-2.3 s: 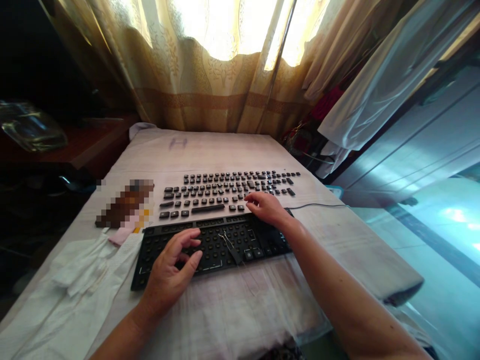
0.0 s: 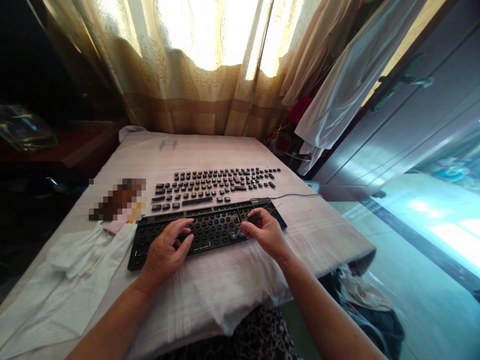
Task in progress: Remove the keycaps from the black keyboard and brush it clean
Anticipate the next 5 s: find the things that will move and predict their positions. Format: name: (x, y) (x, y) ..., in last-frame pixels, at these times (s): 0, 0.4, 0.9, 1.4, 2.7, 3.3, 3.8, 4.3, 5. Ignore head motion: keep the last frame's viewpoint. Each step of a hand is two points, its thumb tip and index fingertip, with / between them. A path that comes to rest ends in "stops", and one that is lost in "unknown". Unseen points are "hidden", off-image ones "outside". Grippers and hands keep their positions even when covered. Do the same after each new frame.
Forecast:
wire keycap puller: (253, 219) (247, 225) (239, 229) (245, 234) (240, 217) (264, 201) (276, 221) (270, 217) (270, 217)
black keycap: hidden hidden hidden hidden (223, 229) (219, 228) (218, 225) (217, 224) (218, 219)
left hand: (191, 234)/(192, 221) (190, 236)/(193, 222) (191, 237)/(195, 223) (203, 252)/(211, 238) (217, 234)/(221, 229) (214, 235)/(219, 228) (212, 233)/(217, 227) (213, 233)/(218, 225) (211, 232)/(214, 219)
right hand: (239, 222)/(249, 217) (234, 230)/(240, 226) (231, 236)/(233, 233) (234, 236)/(240, 231) (228, 222)/(234, 217) (255, 205)/(255, 206) (274, 227)/(274, 224) (228, 231)/(222, 221) (222, 224)/(218, 223)

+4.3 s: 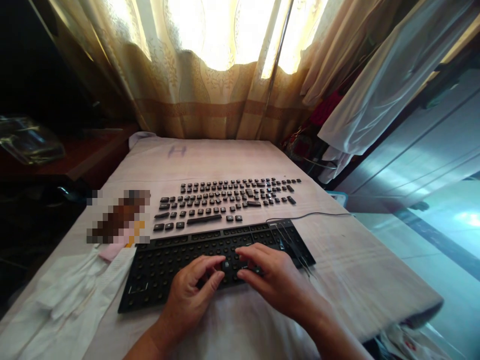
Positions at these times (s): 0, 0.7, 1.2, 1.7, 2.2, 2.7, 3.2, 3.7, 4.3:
wire keycap puller: (295, 254) (295, 254) hidden hidden hidden hidden hidden (294, 250) (313, 244)
black keycap: (227, 264) (228, 255) (251, 214) stops
left hand: (221, 272)/(227, 261) (219, 269)/(222, 251) (218, 268)/(224, 255) (218, 267)/(224, 255) (218, 268)/(224, 255) (218, 270)/(223, 256) (218, 269)/(224, 258) (227, 278)/(234, 272) (239, 284)/(244, 277)
right hand: (240, 269)/(233, 255) (233, 259)/(228, 256) (256, 216)/(252, 214) (250, 218)/(248, 215) (250, 218)/(247, 215) (260, 206)/(250, 203) (263, 209)/(256, 209) (292, 252)/(288, 245) (300, 247)/(294, 239)

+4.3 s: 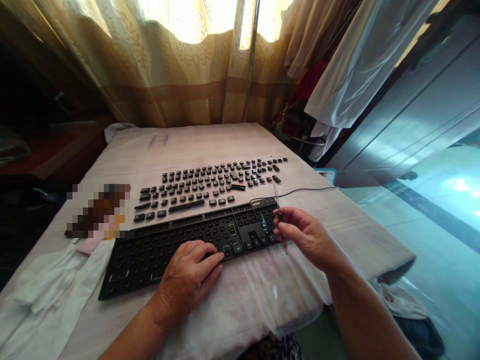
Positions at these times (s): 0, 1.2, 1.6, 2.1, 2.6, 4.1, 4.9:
wire keycap puller: (281, 217) (248, 235) (237, 248) (260, 230) (244, 261) (262, 242) (264, 242)
black keycap: (237, 248) (237, 248) (237, 248) (243, 243) (225, 265) (214, 254) (210, 249)
left hand: (218, 263)/(224, 257) (218, 260)/(223, 252) (217, 261)/(224, 253) (218, 261)/(224, 254) (223, 271)/(224, 261) (208, 259)/(210, 253) (204, 256)/(207, 249)
right hand: (275, 223)/(271, 216) (247, 244)/(242, 239) (243, 251)/(235, 251) (257, 231)/(262, 227) (240, 267)/(238, 259) (257, 245)/(253, 241) (258, 244)/(256, 238)

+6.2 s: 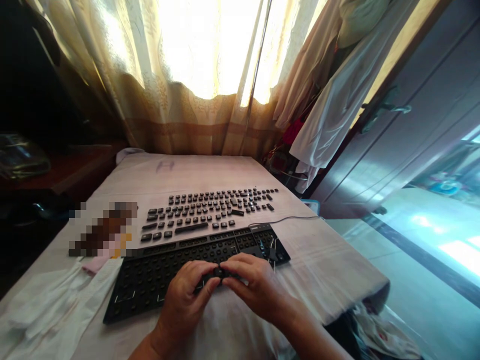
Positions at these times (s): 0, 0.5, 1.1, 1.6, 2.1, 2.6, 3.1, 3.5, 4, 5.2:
wire keycap puller: (272, 254) (272, 254) (272, 254) (272, 254) (278, 257) (297, 245) (276, 243) (277, 249) (264, 251) (255, 256)
black keycap: (219, 272) (239, 223) stops
left hand: (217, 277)/(218, 270) (210, 271)/(209, 253) (207, 269)/(209, 255) (206, 266)/(210, 255) (212, 273)/(218, 266) (222, 282)/(225, 274) (220, 281)/(224, 275) (219, 282)/(225, 276) stops
right hand: (224, 277)/(217, 270) (244, 227)/(238, 224) (243, 224)/(239, 221) (253, 220)/(248, 221) (280, 263)/(266, 252) (281, 238)/(278, 241) (264, 246)/(263, 247) (266, 250)/(271, 248) (256, 260)/(259, 256) (246, 261)/(252, 265)

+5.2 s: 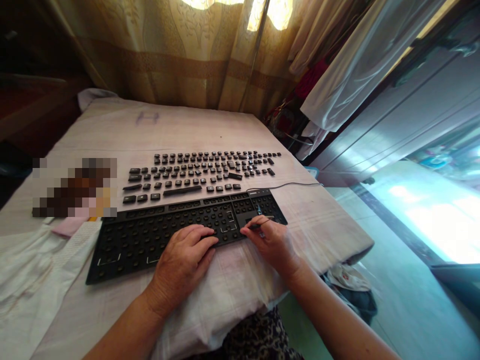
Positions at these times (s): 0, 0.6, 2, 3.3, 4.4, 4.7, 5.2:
wire keycap puller: (257, 226) (262, 223) (258, 175) (278, 170) (283, 167) stops
black keycap: hidden (248, 231) (248, 186) stops
left hand: (210, 248)/(216, 242) (209, 246)/(219, 241) (198, 255)/(211, 245) (245, 186)/(247, 183) (246, 186)/(245, 186) stops
right hand: (242, 227)/(248, 230) (251, 225)/(254, 225) (250, 179)/(254, 179) (271, 172)/(270, 172) (277, 165)/(273, 166) (277, 164)/(271, 167) (281, 161)/(277, 166)

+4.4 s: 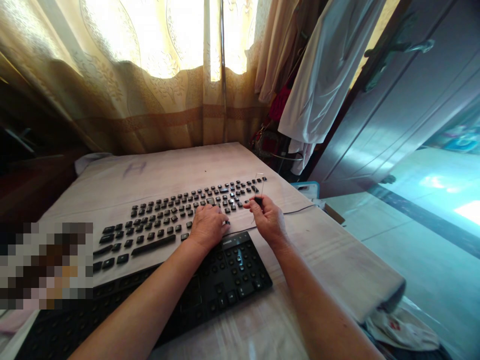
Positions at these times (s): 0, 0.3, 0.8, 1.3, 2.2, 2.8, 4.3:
wire keycap puller: (258, 201) (257, 202) (259, 201) (253, 205) (243, 272) (244, 278) (233, 292)
left hand: (227, 226)/(227, 225) (225, 226)/(224, 225) (227, 225)/(225, 224) (224, 224)/(222, 222) (168, 336)/(172, 310) (170, 339)/(176, 310) (171, 338)/(180, 309)
right hand: (250, 200)/(248, 201) (249, 200)/(247, 202) (251, 198)/(252, 201) (242, 210)/(247, 201) (231, 282)/(231, 279) (233, 287)/(232, 286) (220, 300)/(218, 301)

